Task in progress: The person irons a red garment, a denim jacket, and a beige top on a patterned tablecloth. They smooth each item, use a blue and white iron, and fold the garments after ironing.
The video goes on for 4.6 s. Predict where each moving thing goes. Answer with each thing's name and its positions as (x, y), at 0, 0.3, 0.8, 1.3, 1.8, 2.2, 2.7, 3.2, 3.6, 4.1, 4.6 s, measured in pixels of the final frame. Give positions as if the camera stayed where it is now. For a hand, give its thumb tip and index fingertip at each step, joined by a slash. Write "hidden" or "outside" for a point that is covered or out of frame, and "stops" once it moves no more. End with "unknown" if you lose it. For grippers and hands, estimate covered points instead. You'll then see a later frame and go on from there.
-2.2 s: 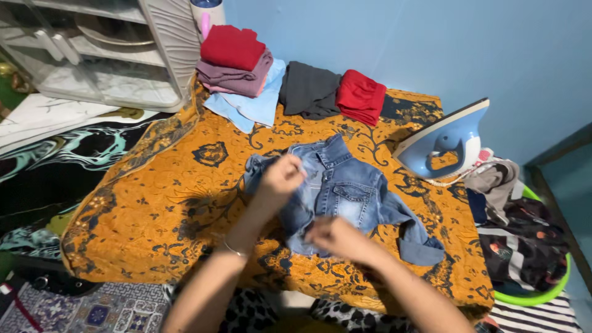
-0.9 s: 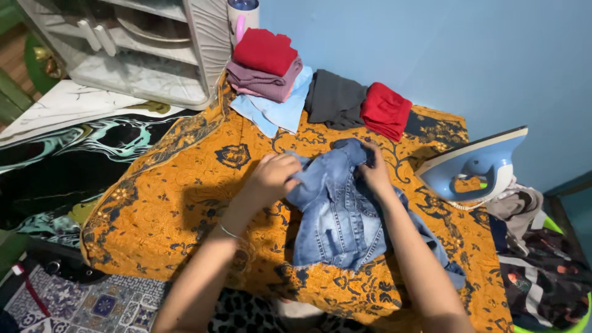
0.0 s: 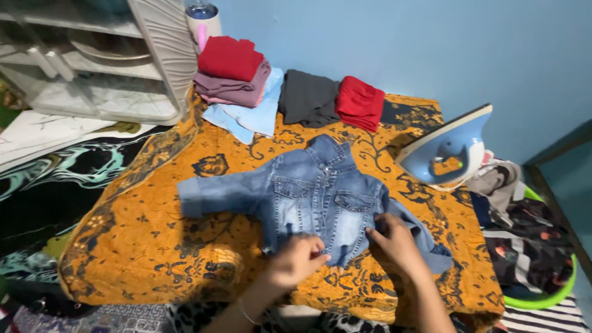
blue denim jacket: (319, 202) (317, 200) (320, 193) (321, 197) (318, 199) (325, 201) (326, 205) (322, 206) (327, 216) stops
left hand: (330, 258)/(325, 251) (340, 263)/(338, 249) (383, 232)/(383, 224) (390, 262)/(368, 224) (370, 203)/(349, 170) (387, 260)/(348, 212) (396, 311)/(408, 270) (288, 251)/(273, 220) (273, 273)/(271, 253) (362, 282)/(362, 248) (330, 252)/(336, 240)
right hand: (366, 229)/(375, 216) (382, 220)/(389, 201) (377, 224)/(377, 215) (397, 222)/(389, 223) (402, 221)/(403, 201) (413, 213)/(412, 197) (429, 227)/(420, 202) (380, 262)/(381, 236) (403, 265)/(394, 253) (355, 214)/(354, 201) (342, 173)/(345, 167)

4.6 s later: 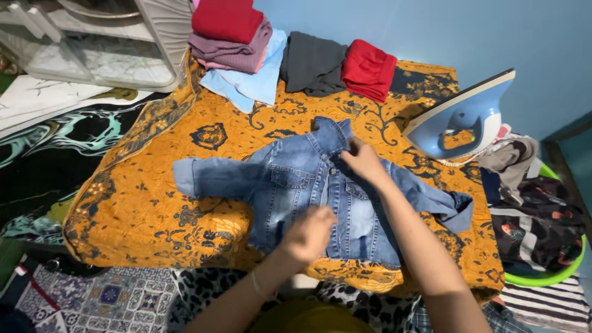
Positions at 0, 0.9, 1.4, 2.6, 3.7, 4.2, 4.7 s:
left hand: (327, 230)/(334, 219) (268, 210)/(251, 207) (242, 193)/(207, 171) (188, 203)/(179, 176) (314, 250)/(304, 206) (349, 267)/(346, 228) (398, 258)/(399, 242)
right hand: (343, 151)/(346, 144) (306, 142)/(306, 125) (262, 140)/(264, 136) (259, 245)/(252, 219) (317, 184)/(310, 171) (372, 178)/(375, 159) (418, 177)/(420, 171)

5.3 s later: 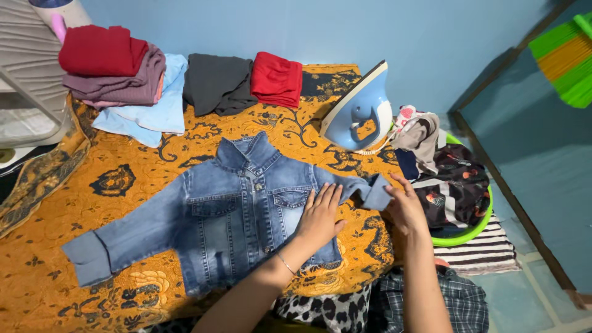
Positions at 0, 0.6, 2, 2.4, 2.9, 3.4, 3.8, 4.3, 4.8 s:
left hand: (346, 223)/(339, 186) (339, 215)/(345, 186) (385, 184)/(388, 176) (385, 175)/(387, 176) (391, 165)/(402, 160) (378, 168)/(384, 164) (349, 168)/(351, 163) (353, 309)/(355, 249) (275, 279)/(258, 241)
right hand: (388, 188)/(390, 175) (393, 185)/(407, 158) (397, 179)/(406, 160) (398, 182)/(407, 159) (397, 182)/(406, 158) (395, 180)/(405, 158) (381, 187)/(401, 157) (377, 157)/(400, 140) (377, 111)/(383, 104)

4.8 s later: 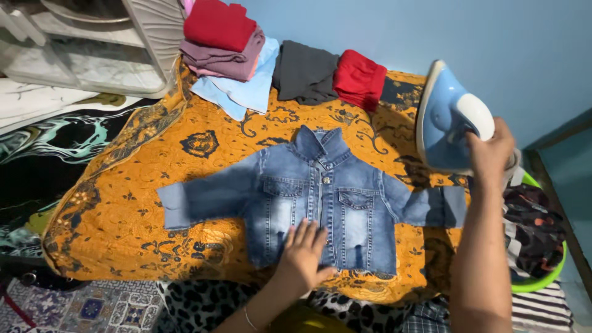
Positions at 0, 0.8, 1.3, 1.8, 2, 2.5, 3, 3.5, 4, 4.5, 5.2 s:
blue denim jacket: (317, 203) (311, 203) (313, 204) (312, 205) (312, 206) (313, 207) (309, 212) (306, 209) (316, 205) (316, 204) (319, 199)
blue and white iron: (451, 120) (377, 231) (387, 259) (387, 220) (387, 220) (388, 221) (306, 209) (309, 205) (377, 236) (438, 158) (462, 131)
left hand: (331, 266)/(322, 226) (329, 276)/(330, 256) (327, 274)/(330, 259) (306, 268)/(306, 257) (301, 265)/(303, 262) (315, 271)/(311, 263) (289, 262)/(262, 230) (291, 262)/(268, 229) (332, 243)/(317, 211) (334, 240)/(317, 207) (338, 235)/(321, 200)
right hand: (469, 130)/(478, 124) (371, 217)/(381, 200) (383, 251)/(381, 233) (382, 197)/(397, 185) (381, 195)/(397, 184) (384, 198)/(395, 188) (297, 198)/(304, 180) (297, 187)/(304, 169) (371, 216)/(383, 199) (462, 153)/(465, 146) (467, 149)/(485, 141)

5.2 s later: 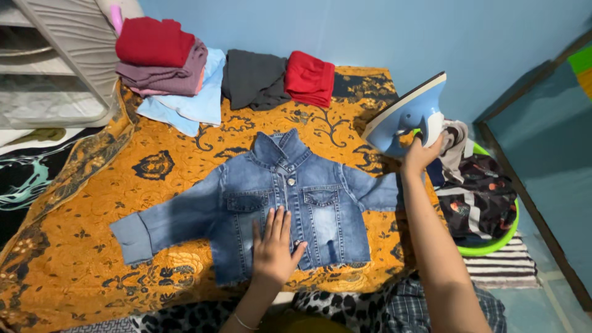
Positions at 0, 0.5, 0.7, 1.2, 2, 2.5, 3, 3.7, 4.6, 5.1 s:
blue denim jacket: (285, 208) (282, 210) (283, 210) (238, 218) (229, 217) (219, 232) (226, 220) (234, 210) (244, 218) (222, 213)
blue and white iron: (410, 120) (399, 133) (399, 133) (399, 133) (399, 133) (399, 133) (399, 133) (399, 133) (399, 133) (397, 122)
left hand: (307, 241)/(286, 209) (361, 274)/(365, 263) (354, 266)/(356, 257) (254, 262)/(247, 243) (232, 280)/(217, 290) (183, 219)/(129, 201) (126, 243)/(95, 228) (261, 267)/(251, 233) (252, 220)/(236, 191) (271, 286)/(247, 244)
right hand: (418, 136)/(432, 126) (365, 180)/(375, 165) (358, 180)/(364, 173) (261, 147)/(266, 142) (235, 188)/(240, 178) (209, 153)/(204, 156) (220, 223)/(217, 182) (249, 155)/(250, 133) (361, 161)/(376, 149) (402, 131)/(413, 121)

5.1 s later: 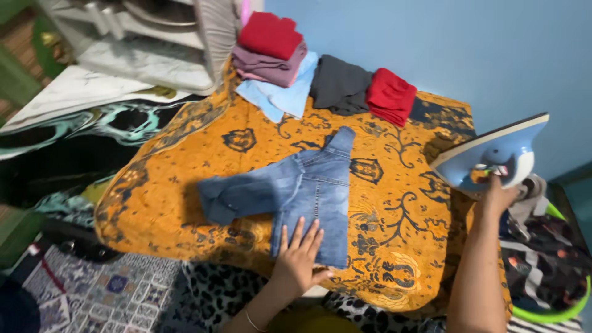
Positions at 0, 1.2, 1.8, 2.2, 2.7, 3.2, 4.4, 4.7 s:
blue denim jacket: (303, 196) (298, 189) (301, 195) (299, 196) (299, 200) (297, 202) (320, 205) (320, 207)
blue and white iron: (490, 157) (305, 223) (327, 187) (328, 183) (325, 187) (326, 195) (408, 226) (403, 230)
left hand: (332, 274)/(319, 230) (281, 223)/(286, 214) (305, 215)/(305, 203) (302, 216)/(305, 205) (306, 223)/(307, 211) (232, 192)/(203, 176) (311, 200)/(326, 174) (311, 213)/(327, 183)
right hand: (490, 168)/(504, 162) (335, 230)/(332, 221) (336, 179)/(353, 172) (340, 175)/(358, 167) (328, 165)/(347, 159) (335, 173)/(355, 166) (423, 216)/(431, 220) (419, 219)/(426, 218)

